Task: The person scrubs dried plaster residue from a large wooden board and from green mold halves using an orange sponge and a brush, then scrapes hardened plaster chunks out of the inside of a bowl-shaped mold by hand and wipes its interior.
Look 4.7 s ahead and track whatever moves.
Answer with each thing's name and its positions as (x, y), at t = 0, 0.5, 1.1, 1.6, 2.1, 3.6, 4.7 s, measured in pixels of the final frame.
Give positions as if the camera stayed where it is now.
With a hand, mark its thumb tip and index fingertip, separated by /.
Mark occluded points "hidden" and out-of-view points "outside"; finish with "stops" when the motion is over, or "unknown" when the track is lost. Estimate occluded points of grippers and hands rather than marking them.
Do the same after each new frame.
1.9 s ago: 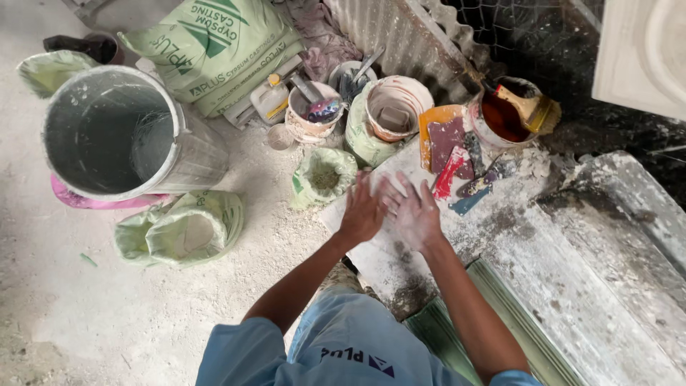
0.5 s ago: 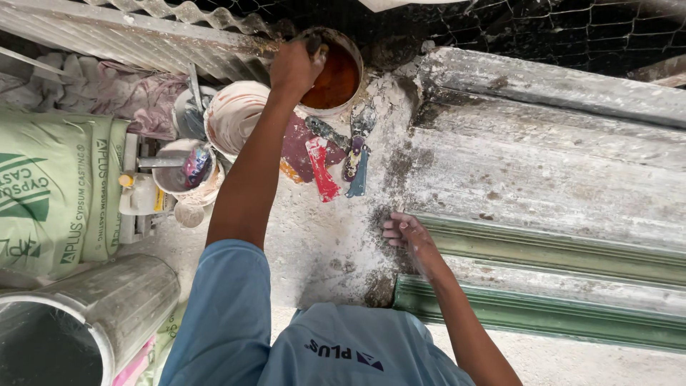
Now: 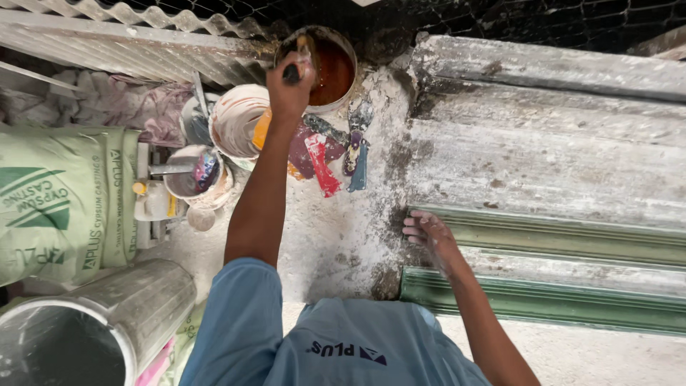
wide yellow paintbrush with black-tipped wooden handle: (299, 59) (307, 71) (528, 301) outside outside outside outside
left hand: (314, 65)/(307, 50) (312, 33)/(298, 13) (461, 273)/(472, 247) outside outside outside outside
right hand: (424, 220)/(414, 216) (468, 240)/(453, 233) (525, 338)/(515, 324) outside/(572, 380) outside outside outside

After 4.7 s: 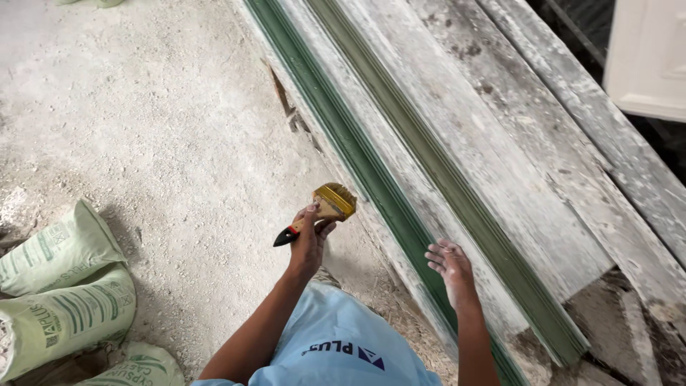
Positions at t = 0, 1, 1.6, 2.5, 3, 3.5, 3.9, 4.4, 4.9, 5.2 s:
wide yellow paintbrush with black-tipped wooden handle: (324, 209) (356, 184) (657, 347) (440, 115) (369, 5) outside outside outside outside outside
left hand: (314, 209)/(320, 205) (350, 178)/(357, 173) (602, 340)/(632, 347) (436, 132)/(446, 128) (351, 20)/(360, 7) outside outside outside outside outside
right hand: (446, 251)/(439, 243) (409, 232)/(403, 227) (467, 377)/(465, 366) (434, 237)/(432, 234) (365, 121)/(366, 122) (335, 53)/(337, 56) (314, 8)/(319, 13) outside outside outside

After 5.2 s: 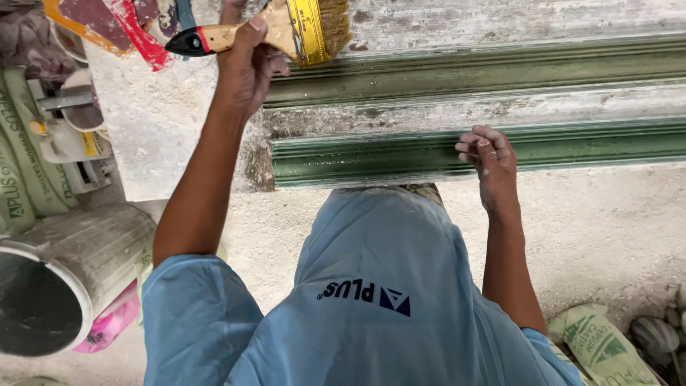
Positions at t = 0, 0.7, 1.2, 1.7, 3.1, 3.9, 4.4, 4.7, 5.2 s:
wide yellow paintbrush with black-tipped wooden handle: (279, 29) (275, 107) (339, 98) (524, 78) outside outside outside outside outside
left hand: (267, 27)/outside (280, 112)/(283, 105) (339, 112)/(358, 104) (518, 96)/(516, 78) outside outside outside outside outside
right hand: (483, 138)/(475, 128) (469, 135)/(462, 126) (472, 142)/(465, 135) (553, 181)/(544, 169) outside outside outside outside outside

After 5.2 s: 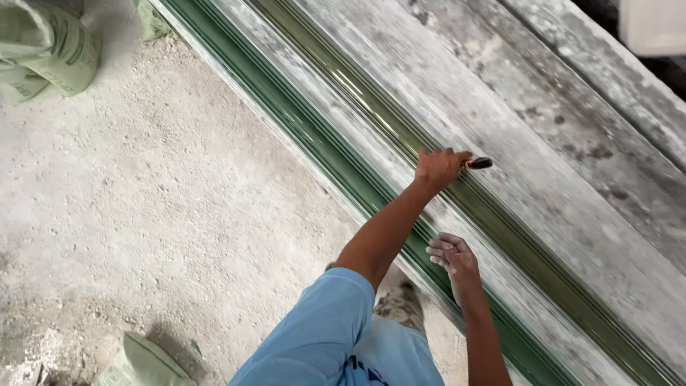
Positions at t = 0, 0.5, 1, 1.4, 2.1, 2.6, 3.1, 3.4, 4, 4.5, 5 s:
wide yellow paintbrush with black-tipped wooden handle: (454, 165) (380, 81) (307, 17) outside outside outside outside outside (201, 7) (275, 84) (372, 179)
left hand: (460, 166)/(472, 151) (380, 87)/(387, 72) (309, 26)/(313, 12) outside outside outside outside outside (198, 13)/(206, 8) (271, 92)/(273, 85) (371, 188)/(379, 181)
right hand: (451, 245)/(442, 237) (379, 142)/(375, 140) (313, 62)/(312, 64) (262, 27)/(263, 33) (271, 44)/(270, 46) (285, 42)/(284, 44) (276, 53)/(276, 58) (277, 63)/(279, 66) (233, 101)/(241, 103) (254, 189)/(266, 187) (318, 289)/(328, 281)

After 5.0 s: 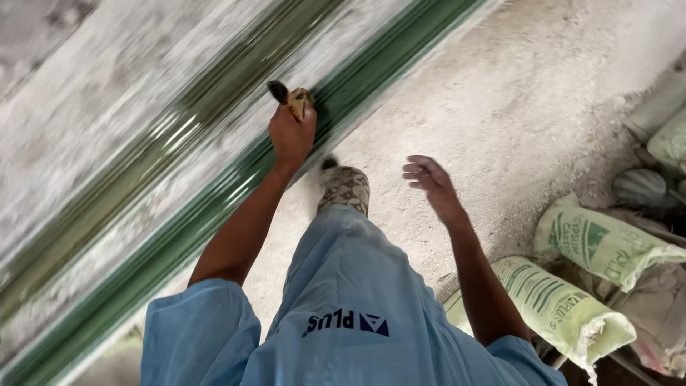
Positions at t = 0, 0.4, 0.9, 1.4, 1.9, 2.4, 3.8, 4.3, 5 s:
wide yellow paintbrush with black-tipped wooden handle: (297, 103) (402, 22) outside outside outside outside (251, 168) (147, 259) (29, 370)
left hand: (307, 105)/(298, 95) (411, 23)/(403, 10) outside outside outside outside (257, 164)/(232, 160) (151, 256)/(125, 258) (7, 368)/(4, 366)
right hand: (417, 170)/(409, 160) (456, 101)/(444, 97) (542, 13)/(525, 16) outside outside outside (340, 133)/(334, 137) (222, 218)/(222, 219) (182, 255)/(185, 251)

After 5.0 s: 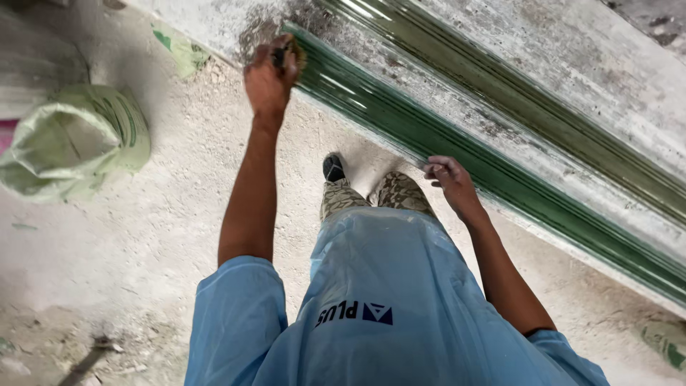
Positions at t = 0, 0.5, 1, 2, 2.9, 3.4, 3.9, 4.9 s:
wide yellow paintbrush with black-tipped wooden handle: (286, 57) (330, 70) (487, 160) (683, 300) outside outside (548, 329) (344, 292)
left hand: (292, 38)/(285, 29) (336, 76)/(333, 64) (499, 169)/(494, 151) outside outside outside (559, 329)/(540, 313) (342, 297)/(329, 288)
right hand: (437, 167)/(430, 162) (476, 231)/(471, 223) (518, 282)/(515, 271) (650, 382)/(646, 370) outside outside (653, 301)/(637, 291) (400, 191)/(389, 188)

